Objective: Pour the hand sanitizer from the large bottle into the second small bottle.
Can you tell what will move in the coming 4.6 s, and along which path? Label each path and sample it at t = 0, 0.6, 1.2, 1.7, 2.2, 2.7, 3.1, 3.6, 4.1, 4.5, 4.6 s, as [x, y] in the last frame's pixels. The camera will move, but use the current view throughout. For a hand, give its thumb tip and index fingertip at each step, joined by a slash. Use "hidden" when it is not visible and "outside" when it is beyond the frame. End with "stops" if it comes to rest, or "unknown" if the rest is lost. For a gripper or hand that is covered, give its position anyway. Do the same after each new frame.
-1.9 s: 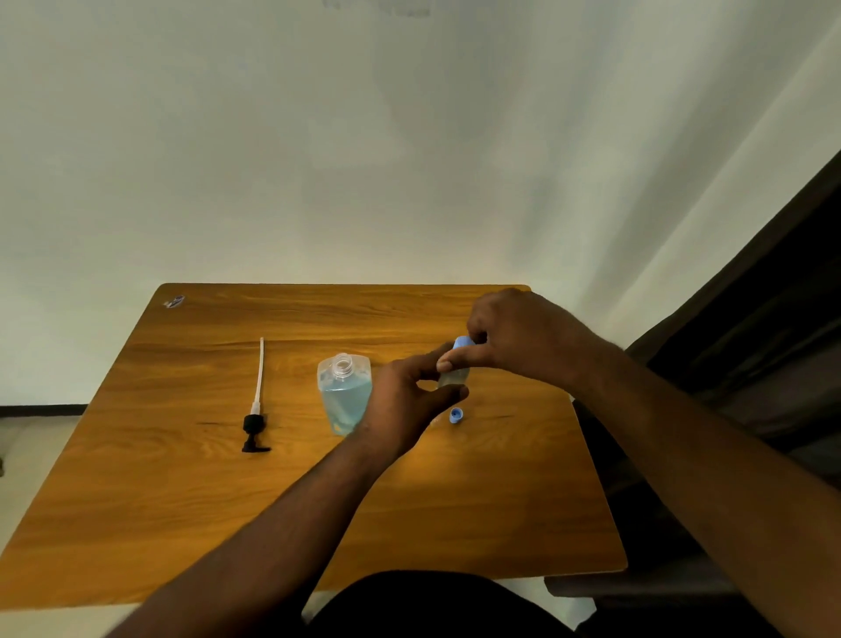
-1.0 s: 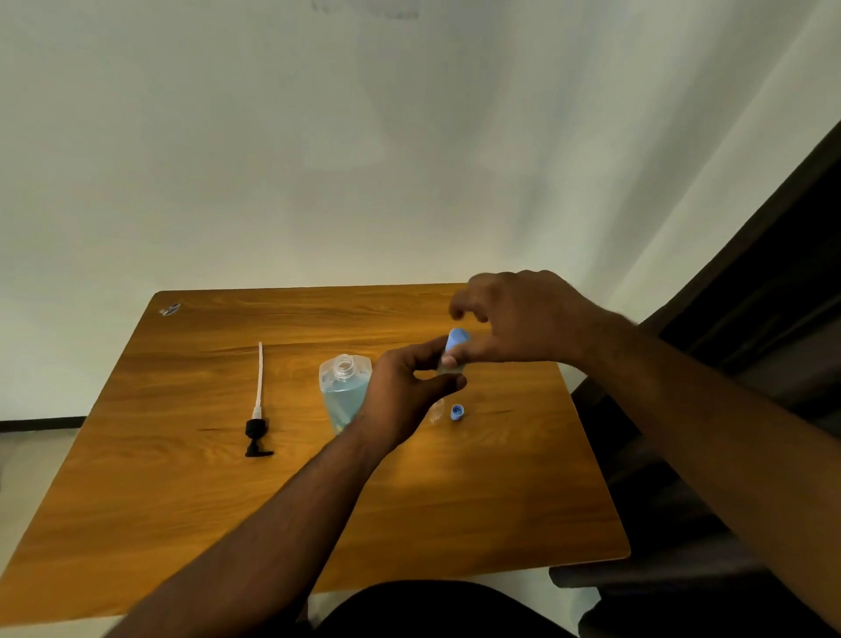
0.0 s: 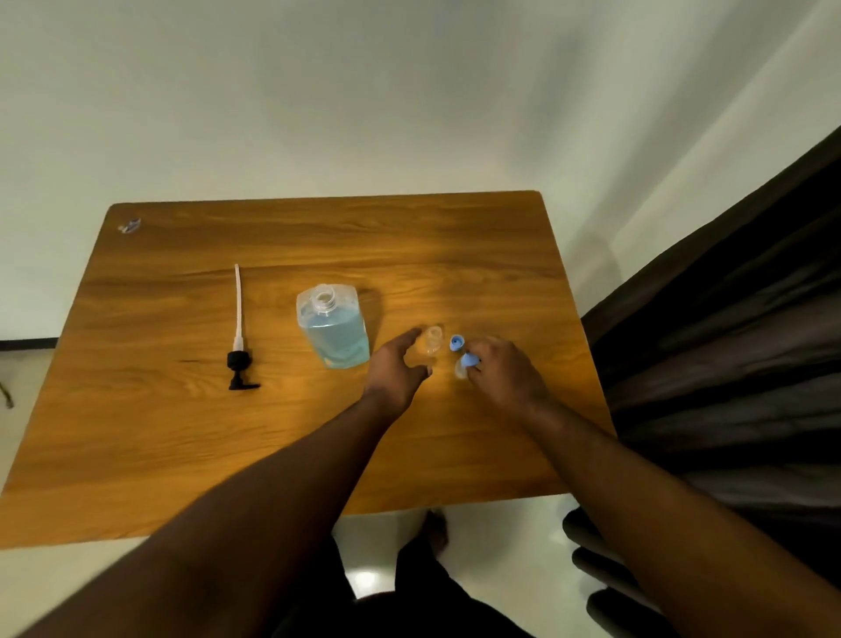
large clear bottle of blue sanitizer: [334, 326] [334, 326] [334, 326] [325, 320] [306, 257] [318, 183] [299, 155] [285, 138] [289, 121] [286, 98] [287, 92]
small clear bottle: [463, 368] [463, 369] hidden hidden hidden [423, 379] stops
small clear bottle: [432, 342] [430, 339] [287, 369] [182, 323] [161, 296] [110, 273] [96, 281] [48, 290] [72, 276] [90, 251] [93, 246]
small blue cap: [470, 360] [470, 362] [460, 363] [452, 364] stops
left hand: [432, 368]/[417, 325] [438, 345]/[428, 324] [318, 376]/[311, 348] [248, 337]/[242, 311] [251, 315]/[245, 269] [243, 275]/[252, 213] [231, 267]/[245, 200] [210, 266]/[226, 202] [216, 255]/[231, 194] [218, 234]/[231, 176] [222, 232]/[234, 174]
right hand: [471, 361]/[468, 353] [465, 368]/[462, 337] [351, 348]/[365, 276] [292, 340]/[329, 277] [268, 292]/[308, 218] [278, 231]/[305, 127] [258, 215]/[281, 101] [243, 213]/[258, 88] [254, 207]/[255, 77] [254, 190]/[252, 60] [257, 185]/[251, 58]

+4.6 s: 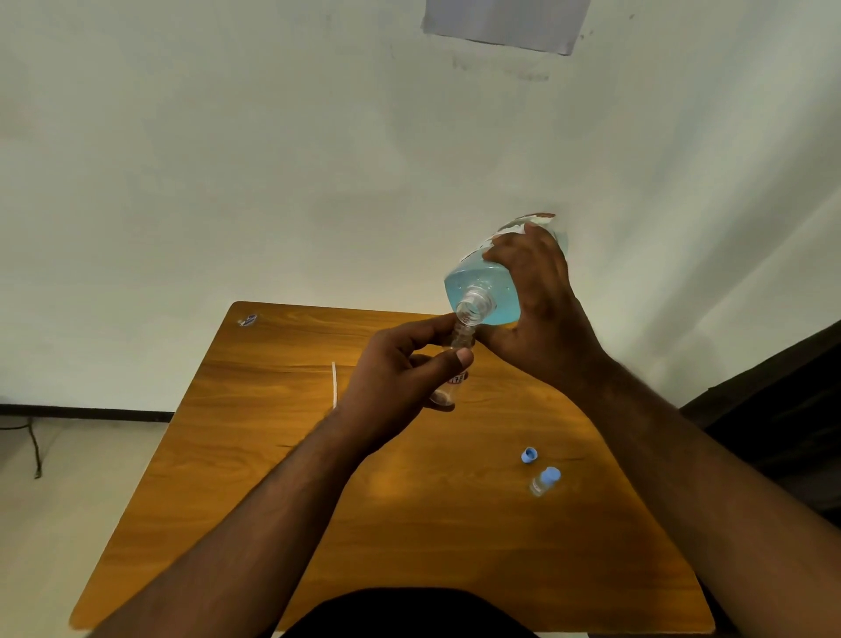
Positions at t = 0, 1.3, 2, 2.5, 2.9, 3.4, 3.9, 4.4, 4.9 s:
large clear bottle of blue sanitizer: [498, 271] [507, 262] [508, 259] [506, 255] [506, 253] [506, 254] [507, 254] stops
small clear bottle: [456, 366] [464, 358] [465, 352] [464, 349] [464, 348] [464, 348] [463, 350] stops
left hand: [464, 355]/[464, 318] [472, 345]/[474, 312] [474, 339]/[477, 309] [473, 337]/[476, 306] [473, 336]/[476, 305] [472, 336]/[477, 304] [475, 338]/[479, 306] stops
right hand: [465, 323]/[485, 253] [476, 316]/[493, 247] [478, 310]/[494, 243] [477, 310]/[492, 240] [477, 308]/[493, 239] [477, 308]/[492, 239] [478, 310]/[492, 241] stops

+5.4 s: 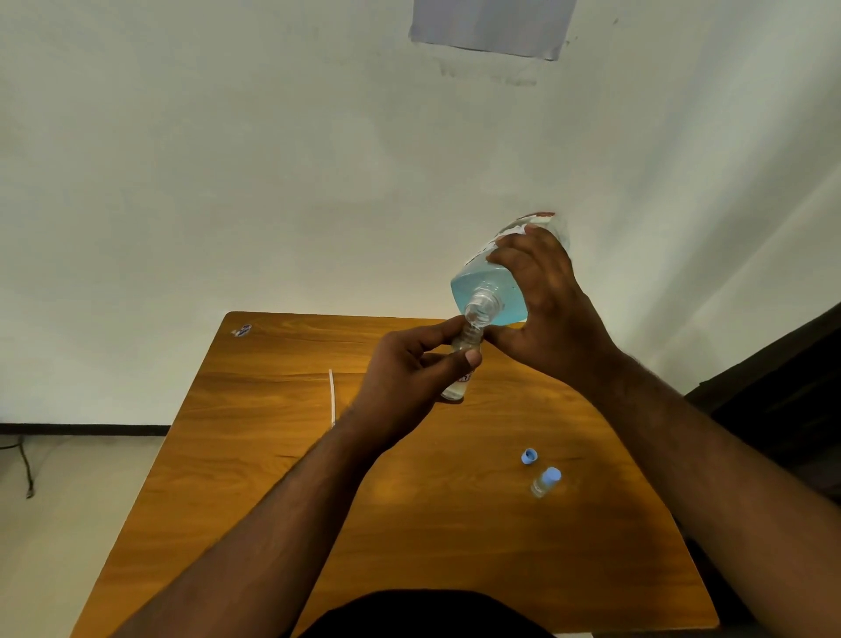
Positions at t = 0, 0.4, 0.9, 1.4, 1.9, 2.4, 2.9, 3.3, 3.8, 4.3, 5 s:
large clear bottle of blue sanitizer: [502, 272] [491, 311] [471, 387] [456, 411] stops
small clear bottle: [464, 366] [461, 370] [443, 408] [448, 433] [478, 439] [498, 444] [532, 422] [528, 424] [533, 416] [537, 420] [528, 437]
small blue cap: [530, 456] [530, 456] [530, 456] [530, 456] [530, 455] [533, 403] [568, 409] [562, 411] [562, 402] [567, 412] [560, 424]
left hand: [473, 353]/[476, 317] [465, 373]/[469, 342] [448, 419]/[445, 394] [458, 438]/[455, 413] [499, 447]/[490, 426] [524, 451]/[514, 432] [559, 438]/[555, 404] [557, 435]/[553, 406] [559, 426]/[556, 396] [562, 428]/[551, 397] [557, 446]/[555, 417]
right hand: [475, 325]/[490, 252] [466, 346]/[491, 278] [451, 396]/[475, 356] [441, 419]/[457, 384] [518, 445]/[522, 431] [532, 415]/[521, 397] [577, 422]/[558, 392] [555, 424]/[569, 411] [556, 416]/[581, 405] [559, 397]/[589, 395] [549, 431]/[575, 421]

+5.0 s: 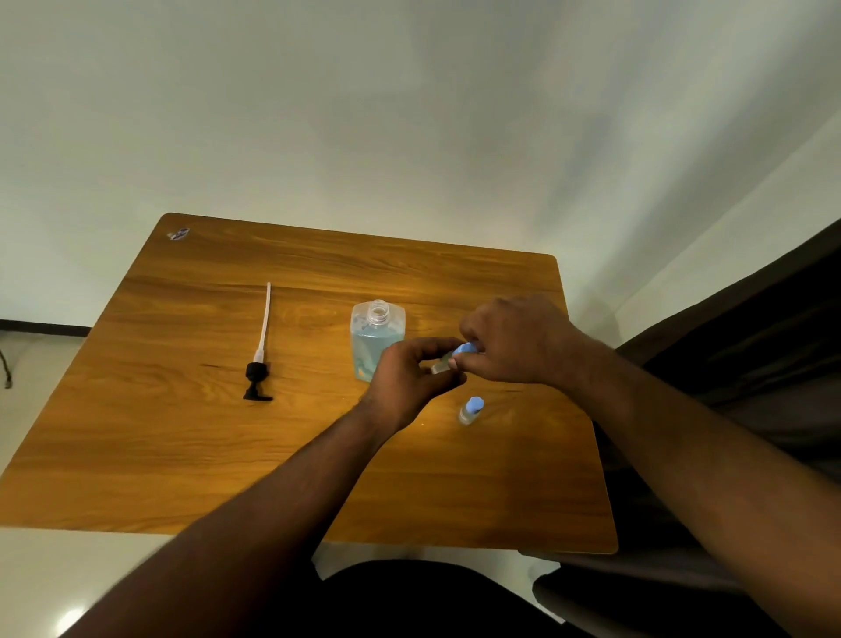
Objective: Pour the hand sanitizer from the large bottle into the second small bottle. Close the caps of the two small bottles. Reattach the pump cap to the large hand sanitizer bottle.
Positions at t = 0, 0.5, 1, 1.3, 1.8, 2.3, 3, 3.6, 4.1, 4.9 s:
black pump cap with white tube: [258, 363] [258, 363] [258, 363] [258, 363] [258, 363] [250, 357] [350, 191] [415, 214] [379, 296] [379, 306]
small clear bottle: [444, 363] [447, 368] [449, 383] stops
small blue cap: [464, 350] [459, 353] [458, 370] stops
left hand: [461, 373]/[465, 343] [461, 375]/[462, 349] [437, 393]/[430, 357] [418, 393]/[410, 357] [264, 407]/[260, 385] [185, 403]/[184, 376] [349, 330]/[337, 279] [388, 329]/[383, 300] [387, 341]/[381, 296] [387, 339]/[379, 296]
right hand: [448, 356]/[478, 347] [452, 350]/[462, 350] [457, 366]/[459, 363] [446, 372]/[451, 356] [301, 374]/[305, 376] [250, 379]/[241, 376] [336, 198]/[334, 177] [417, 206]/[413, 171] [373, 308]/[363, 292] [372, 324]/[378, 293]

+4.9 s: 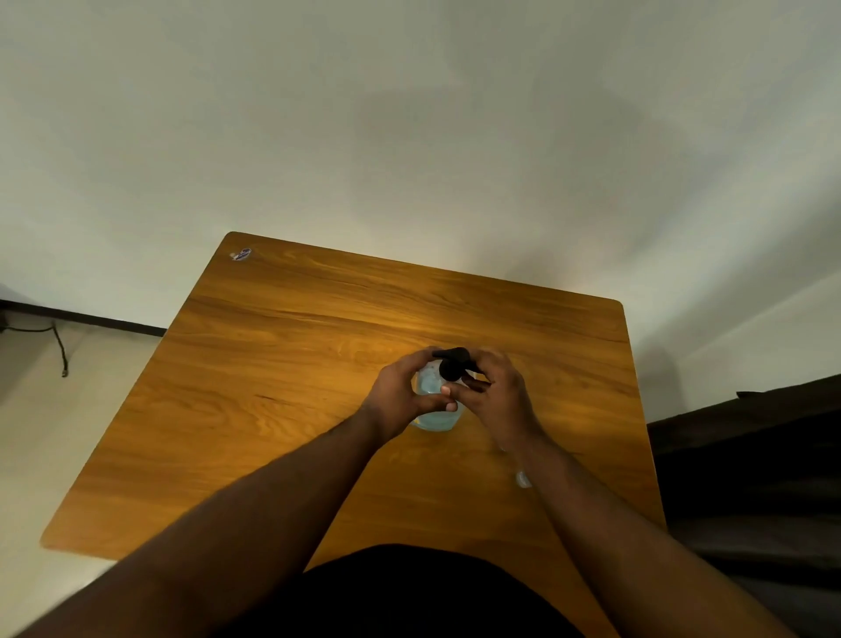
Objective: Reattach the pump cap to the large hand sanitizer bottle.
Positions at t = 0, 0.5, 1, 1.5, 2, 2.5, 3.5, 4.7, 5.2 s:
large clear bottle of blue sanitizer: [436, 397] [437, 395] [437, 396] [437, 396] [441, 396] [440, 396] [439, 396] [266, 262] [264, 243]
black pump cap with white tube: [452, 366] [453, 364] [452, 363] [452, 362] [455, 359] [455, 365] [453, 361] [261, 216] [258, 195]
left hand: [459, 404]/[452, 353] [454, 404]/[441, 355] [453, 407]/[437, 357] [453, 408]/[440, 357] [453, 407]/[437, 357] [453, 407]/[437, 358] [452, 407]/[435, 356] [222, 332]/[214, 283] [226, 339]/[246, 291]
right hand: [444, 386]/[452, 353] [443, 391]/[467, 348] [445, 383]/[462, 353] [435, 382]/[457, 358] [429, 385]/[451, 345] [443, 391]/[449, 342] [432, 365]/[447, 365] [226, 231]/[252, 212] [228, 212]/[250, 199]

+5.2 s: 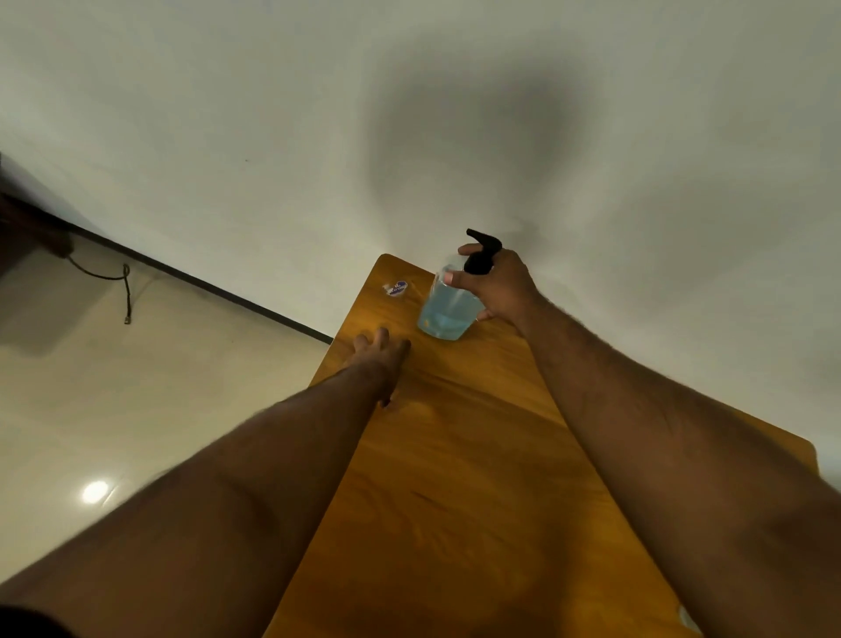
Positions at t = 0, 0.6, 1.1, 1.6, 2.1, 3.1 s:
small clear bottle: [687, 618] [687, 618] [687, 618] [687, 618] [718, 602] [755, 443]
small clear bottle: [691, 614] [691, 614] [691, 614] [686, 611] [702, 564] [743, 428]
small blue cap: outside outside outside outside [797, 637] [813, 447]
small blue cap: outside outside outside outside [781, 598] [804, 432]
left hand: [385, 409]/[405, 345] [409, 429]/[415, 374] [612, 588]/[618, 527] outside/[711, 592] [745, 598]/[730, 564] [775, 441]/[765, 419]
right hand: [443, 273]/[460, 253] [500, 368]/[535, 324] [734, 612]/[728, 579] outside outside/[767, 619] [782, 450]/[791, 450]

